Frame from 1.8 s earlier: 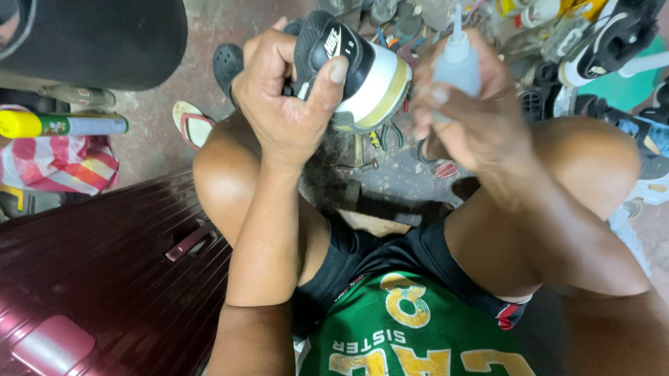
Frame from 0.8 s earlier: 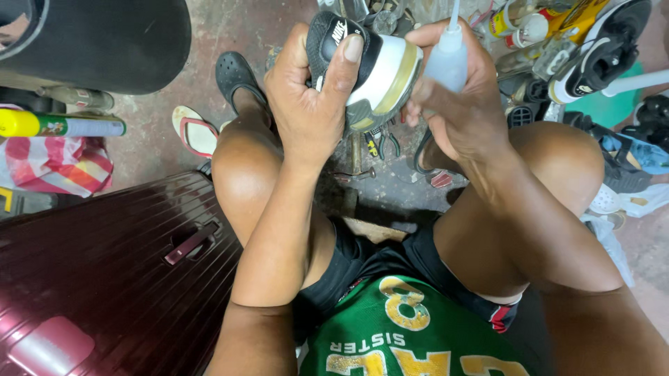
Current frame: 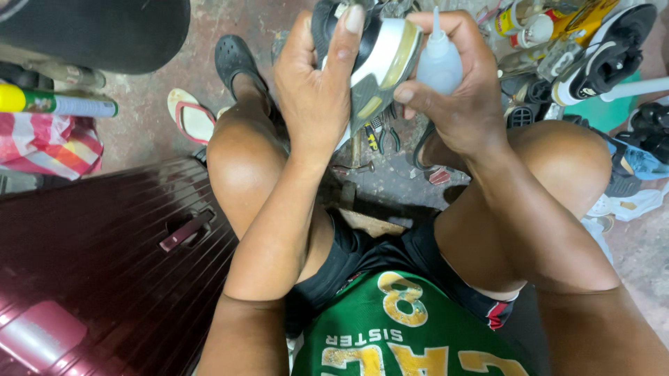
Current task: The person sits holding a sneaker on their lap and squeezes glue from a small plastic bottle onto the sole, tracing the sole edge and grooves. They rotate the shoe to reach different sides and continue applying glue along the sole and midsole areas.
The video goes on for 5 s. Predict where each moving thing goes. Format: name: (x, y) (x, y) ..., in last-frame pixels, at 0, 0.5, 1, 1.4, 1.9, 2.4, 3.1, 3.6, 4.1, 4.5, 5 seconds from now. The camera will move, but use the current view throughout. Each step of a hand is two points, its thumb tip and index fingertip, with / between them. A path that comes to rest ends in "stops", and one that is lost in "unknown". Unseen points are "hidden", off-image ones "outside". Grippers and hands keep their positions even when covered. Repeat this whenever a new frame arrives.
black and white Nike sneaker: (371, 61) (371, 56) (376, 71) (378, 81) (389, 56) (383, 43) stops
small translucent plastic glue bottle: (439, 63) (434, 62) (463, 41) (468, 41) (500, 43) (505, 62) (507, 62) (500, 64) stops
left hand: (352, 18)/(350, 42) (351, 19)/(348, 23) (351, 21)/(364, 33) (354, 12)/(374, 37) (372, 47)/(369, 32) (387, 69)/(361, 42) (394, 73)/(359, 33) stops
right hand: (396, 87)/(416, 33) (392, 83)/(411, 35) (418, 66)/(432, 34) (427, 52)/(433, 45) (498, 51)/(498, 19) (496, 67)/(522, 44) (492, 71)/(528, 40) (484, 73)/(521, 43) (479, 71)/(511, 41) (478, 71)/(514, 38) (479, 71)/(517, 39)

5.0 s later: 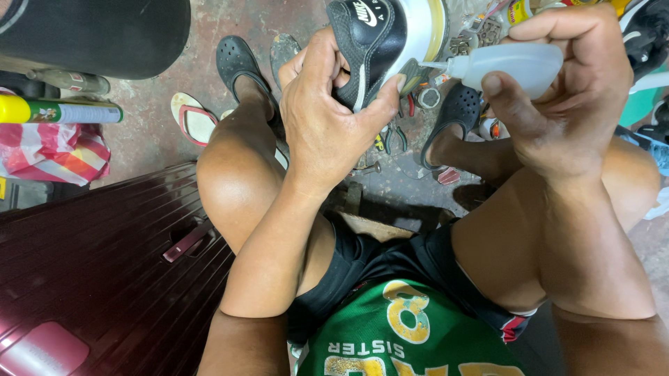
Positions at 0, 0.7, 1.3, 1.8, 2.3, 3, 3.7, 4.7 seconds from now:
black and white Nike sneaker: (383, 52) (381, 57) (408, 62) (399, 61) (398, 65) (384, 104) (384, 130) (385, 133)
small translucent plastic glue bottle: (509, 69) (514, 55) (509, 48) (497, 43) (498, 36) (502, 79) (470, 101) (466, 104)
left hand: (397, 87)/(359, 39) (396, 76)/(358, 47) (427, 78)/(399, 39) (419, 75)/(384, 43) (404, 84)/(381, 47) (382, 70)/(351, 96) (396, 95)/(362, 114) (396, 99)/(368, 111)
right hand: (488, 77)/(531, 41) (473, 69)/(511, 39) (457, 63)/(493, 39) (447, 61)/(480, 35) (462, 46)/(477, 36) (493, 90)/(508, 62) (459, 116)/(480, 80) (454, 121)/(475, 78)

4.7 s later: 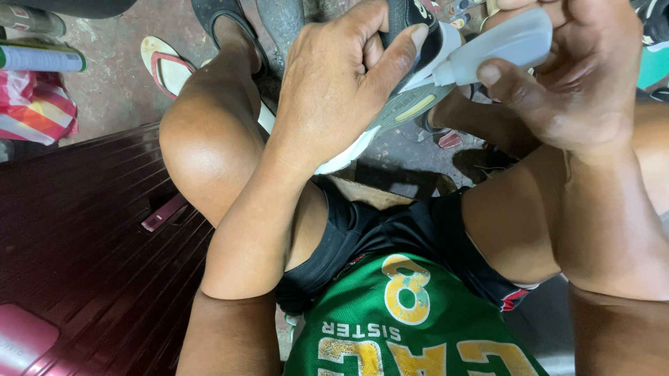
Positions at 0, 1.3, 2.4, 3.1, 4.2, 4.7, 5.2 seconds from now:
black and white Nike sneaker: (397, 84) (410, 3) outside (420, 8) (415, 48) (412, 60) (420, 66)
small translucent plastic glue bottle: (498, 48) outside outside outside outside (495, 28) (488, 36)
left hand: (415, 38)/(378, 55) outside outside outside outside outside outside
right hand: (480, 70)/(514, 14) outside (419, 14)/outside outside (462, 8)/outside (447, 41)/(463, 16) (455, 40)/(466, 21)

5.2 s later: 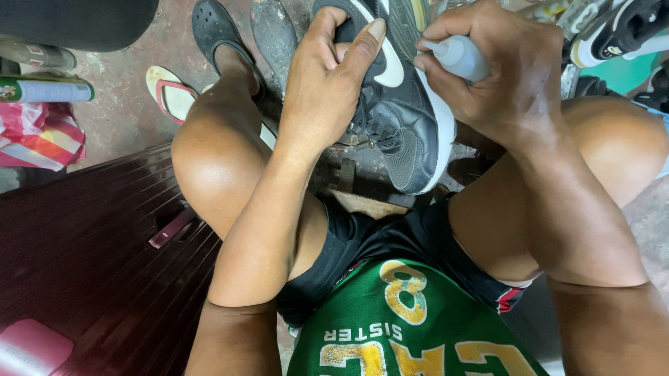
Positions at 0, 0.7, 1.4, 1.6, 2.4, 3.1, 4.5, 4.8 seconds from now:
black and white Nike sneaker: (402, 86) (394, 79) (374, 77) (378, 75) (377, 76) (381, 79) (395, 93) (396, 93)
small translucent plastic glue bottle: (460, 57) (475, 58) (452, 72) (451, 72) (444, 75) (474, 50) (436, 43) (436, 47)
left hand: (379, 26)/(370, 23) (368, 17)/(360, 3) (352, 15)/(330, 9) (358, 13)/(334, 4) (355, 14)/(334, 13) (356, 7)/(343, 8) (373, 43)/(374, 36) (374, 44)/(377, 34)
right hand: (432, 62)/(439, 45) (454, 67)/(475, 42) (443, 84)/(462, 64) (441, 86)/(460, 63) (429, 89)/(447, 63) (455, 53)/(466, 37) (398, 67)/(405, 31) (406, 72)/(426, 55)

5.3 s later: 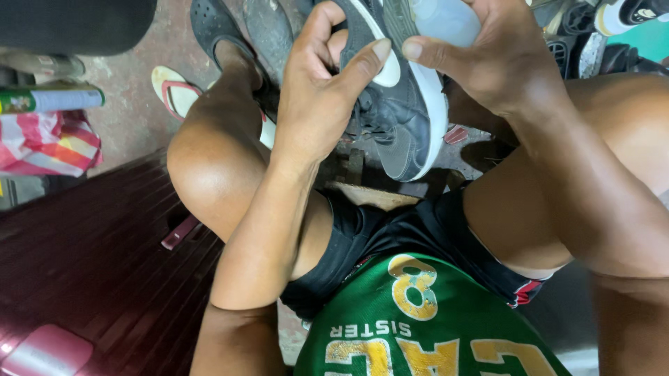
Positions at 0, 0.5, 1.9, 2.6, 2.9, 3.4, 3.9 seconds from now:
black and white Nike sneaker: (399, 79) (400, 75) (411, 61) (406, 48) (414, 56) (409, 53) (394, 43)
small translucent plastic glue bottle: (445, 19) (467, 22) (467, 23) (474, 12) (488, 15) (489, 19) (479, 16)
left hand: (385, 45)/(379, 14) (377, 33)/(363, 6) (394, 45)/(374, 8) (405, 53)/(387, 11) (399, 50)/(384, 9) (408, 59)/(385, 11) (418, 70)/(389, 31)
right hand: (412, 52)/(416, 13) (430, 40)/(436, 27) (449, 48)/(464, 18) (454, 38)/(470, 13) (448, 32)/(474, 3) (456, 42)/(461, 37) (455, 41)/(463, 30)

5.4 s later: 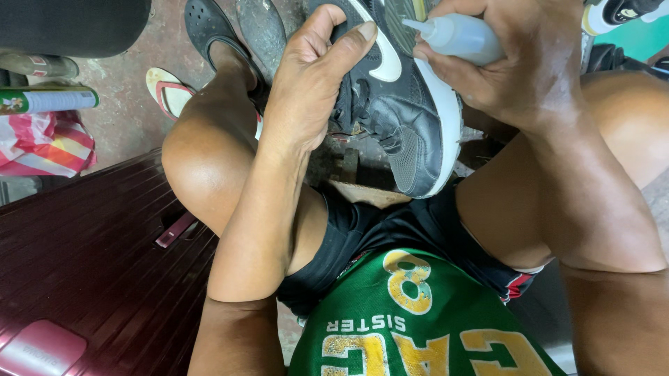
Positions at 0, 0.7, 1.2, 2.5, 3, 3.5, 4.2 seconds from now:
black and white Nike sneaker: (399, 86) (385, 97) (388, 107) (394, 115) (395, 115) (392, 116) (379, 92)
small translucent plastic glue bottle: (463, 38) (533, 18) (525, 39) (507, 54) (513, 50) (509, 53) (503, 32)
left hand: (366, 32)/(374, 24) (358, 46)/(373, 28) (361, 49)/(371, 49) (373, 57)/(379, 65) (371, 60)/(383, 57) (372, 60)/(378, 65) (357, 38)/(363, 26)
right hand: (441, 61)/(457, 37) (520, 37)/(508, 10) (520, 67)/(518, 28) (494, 69)/(496, 44) (513, 70)/(518, 44) (514, 71)/(514, 47) (492, 45)/(502, 21)

